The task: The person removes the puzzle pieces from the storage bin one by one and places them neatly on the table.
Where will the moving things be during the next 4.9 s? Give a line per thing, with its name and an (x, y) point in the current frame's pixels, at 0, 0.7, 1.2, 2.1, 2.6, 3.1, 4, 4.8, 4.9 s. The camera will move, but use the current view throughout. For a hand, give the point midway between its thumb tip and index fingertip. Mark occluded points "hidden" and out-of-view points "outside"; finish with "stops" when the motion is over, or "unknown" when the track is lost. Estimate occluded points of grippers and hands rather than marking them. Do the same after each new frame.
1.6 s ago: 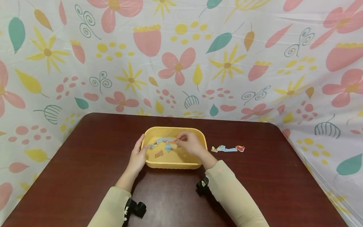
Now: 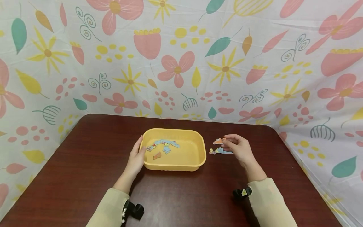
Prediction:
orange and pink puzzle piece: (218, 142) (233, 145) (241, 147) (248, 149) (247, 150) (248, 152) hidden (247, 153) (247, 153)
right hand: (229, 138) (246, 144) (254, 147) (260, 148) (258, 148) (260, 148) (248, 144) (225, 139) (222, 138)

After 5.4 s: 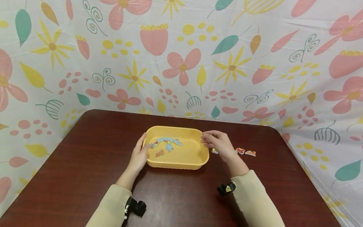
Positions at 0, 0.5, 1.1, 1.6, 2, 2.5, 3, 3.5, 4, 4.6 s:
long blue puzzle piece with red markings: (157, 143) (157, 143) (157, 143) (157, 143) (157, 143) (154, 145) (154, 146) (158, 149) (165, 142) (194, 143)
right hand: (209, 134) (191, 136) (178, 137) (168, 142) (164, 142) (163, 145) (162, 145) (168, 149) (175, 142) (206, 142)

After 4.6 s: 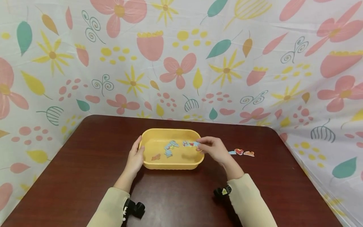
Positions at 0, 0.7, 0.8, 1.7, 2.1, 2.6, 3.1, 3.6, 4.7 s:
long blue puzzle piece with red markings: (191, 144) (219, 153) (219, 155) stops
right hand: (203, 143) (232, 151) (231, 152) (237, 150) (234, 146) (221, 142) (205, 137) (187, 137) (172, 146)

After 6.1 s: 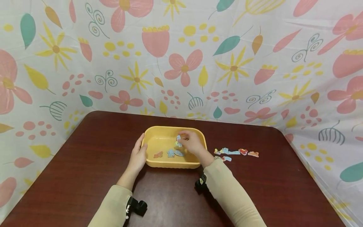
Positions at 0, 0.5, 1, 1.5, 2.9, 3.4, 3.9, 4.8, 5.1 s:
blue puzzle piece with yellow tip: (179, 141) (185, 138) (201, 139) (214, 143) (235, 152) (237, 155) (237, 158) stops
right hand: (184, 137) (192, 134) (210, 135) (223, 140) (245, 148) (249, 152) (248, 154) (251, 154) (252, 153)

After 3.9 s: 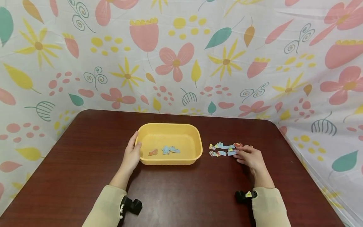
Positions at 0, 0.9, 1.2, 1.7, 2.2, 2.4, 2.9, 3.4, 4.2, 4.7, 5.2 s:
right hand: (243, 149) (246, 148) (246, 147) (240, 143) (228, 135) (222, 133) (203, 131) (186, 134) (171, 141) (170, 150) (172, 147)

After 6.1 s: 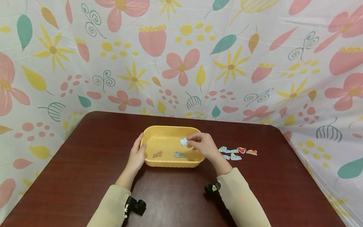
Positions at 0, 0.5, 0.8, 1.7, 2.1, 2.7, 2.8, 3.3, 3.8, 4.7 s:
small light blue star-like puzzle piece: (184, 142) (196, 141) (204, 142) (219, 145) (229, 146) (243, 149) (245, 150) (248, 156) stops
right hand: (192, 141) (205, 141) (212, 141) (228, 143) (238, 145) (252, 148) (254, 149) (258, 155) (256, 155) (253, 144)

